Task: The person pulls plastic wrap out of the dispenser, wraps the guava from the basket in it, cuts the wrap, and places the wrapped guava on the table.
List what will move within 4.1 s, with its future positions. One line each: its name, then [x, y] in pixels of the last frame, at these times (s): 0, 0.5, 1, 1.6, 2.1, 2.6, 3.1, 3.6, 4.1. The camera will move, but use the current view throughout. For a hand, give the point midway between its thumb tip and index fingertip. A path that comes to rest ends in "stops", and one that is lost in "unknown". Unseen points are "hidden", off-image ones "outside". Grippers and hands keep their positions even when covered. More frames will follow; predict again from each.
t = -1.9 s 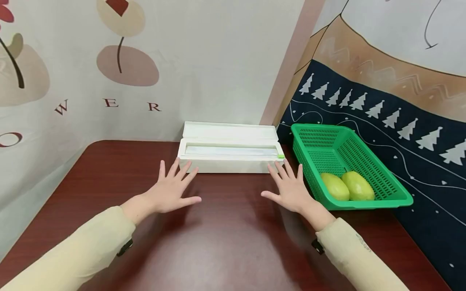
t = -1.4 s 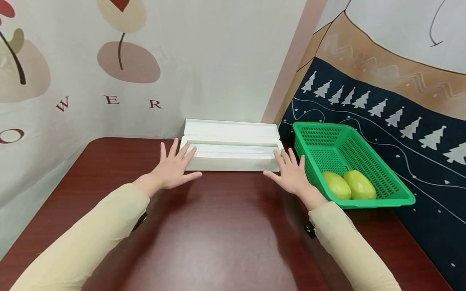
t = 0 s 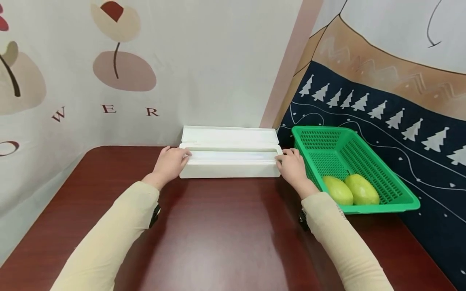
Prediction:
clear plastic wrap sheet: [232, 156] [231, 155] [232, 153] [233, 151] [234, 151] [233, 147] [234, 142] [235, 137] [237, 131]
left hand: [183, 157] [183, 152] [183, 147] [184, 142] [182, 143] [178, 137] [176, 129] [174, 118] [171, 107]
right hand: [270, 159] [271, 158] [273, 149] [271, 144] [271, 143] [277, 137] [282, 129] [289, 119] [296, 111]

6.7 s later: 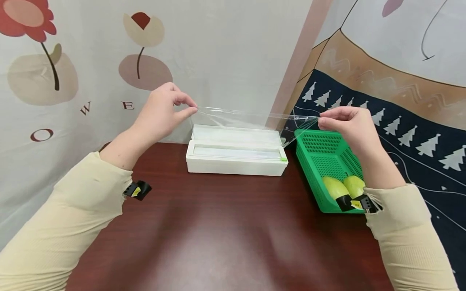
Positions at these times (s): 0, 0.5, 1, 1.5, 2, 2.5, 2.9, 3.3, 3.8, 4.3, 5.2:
clear plastic wrap sheet: [246, 130] [248, 142] [250, 159] [245, 190] [240, 202] stops
green guava: [336, 189] [336, 189] [336, 189] [336, 189] [336, 189] [336, 189] [336, 189] [336, 189] [336, 189] [332, 184] [334, 176]
left hand: [189, 110] [191, 132] [195, 163] [194, 210] [202, 226] [193, 240] [199, 220] stops
right hand: [313, 118] [321, 136] [321, 163] [310, 206] [293, 236] [286, 246] [288, 233] [299, 197] [332, 175] [330, 184] [338, 172]

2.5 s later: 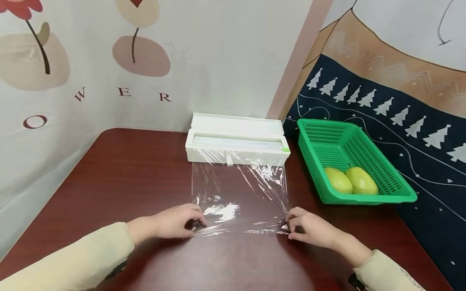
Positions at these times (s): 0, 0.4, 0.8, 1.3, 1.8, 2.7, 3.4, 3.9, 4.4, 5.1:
green guava: [338, 181] [338, 181] [338, 181] [338, 181] [335, 177] [339, 169] [342, 158] [323, 156] [283, 170] [244, 195]
left hand: [192, 231] [198, 212] stops
right hand: [286, 238] [288, 225] [300, 190] [336, 168] [332, 177] [341, 165] [346, 154] [327, 152] [284, 163] [241, 190]

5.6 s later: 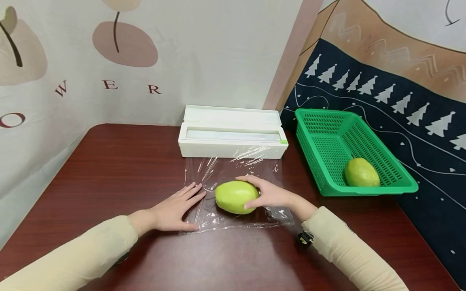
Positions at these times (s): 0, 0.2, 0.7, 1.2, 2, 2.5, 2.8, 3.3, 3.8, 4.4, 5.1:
clear plastic wrap sheet: [235, 191] [235, 191] [235, 191] [235, 191] [235, 192] [235, 191] [235, 190] [235, 185] [234, 177] [234, 174] [233, 170]
green guava: [237, 197] [236, 199] [235, 200] [236, 201] [236, 201] [236, 201] [236, 201] [236, 194] [234, 178] [234, 176] [233, 170]
left hand: [196, 210] [195, 210] [195, 208] [187, 217] [178, 236] [174, 231] [173, 226] [173, 215] [173, 203] [175, 184] [178, 160]
right hand: [234, 193] [234, 194] [235, 195] [263, 208] [280, 227] [282, 227] [284, 223] [285, 212] [285, 197] [283, 180] [274, 158]

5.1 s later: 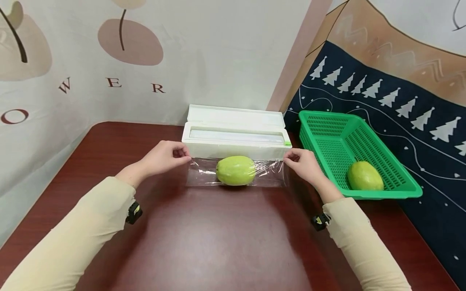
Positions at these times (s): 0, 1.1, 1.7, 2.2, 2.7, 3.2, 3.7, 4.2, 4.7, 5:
clear plastic wrap sheet: [237, 171] [231, 172] [233, 170] [236, 169] [237, 167] [238, 166] [238, 164] stops
left hand: [182, 160] [177, 157] [219, 190] [228, 177] [228, 171] [229, 169] [229, 166] [228, 164] stops
right hand: [278, 160] [243, 173] [246, 170] [249, 167] [240, 170] [242, 163] [239, 166] [240, 164] stops

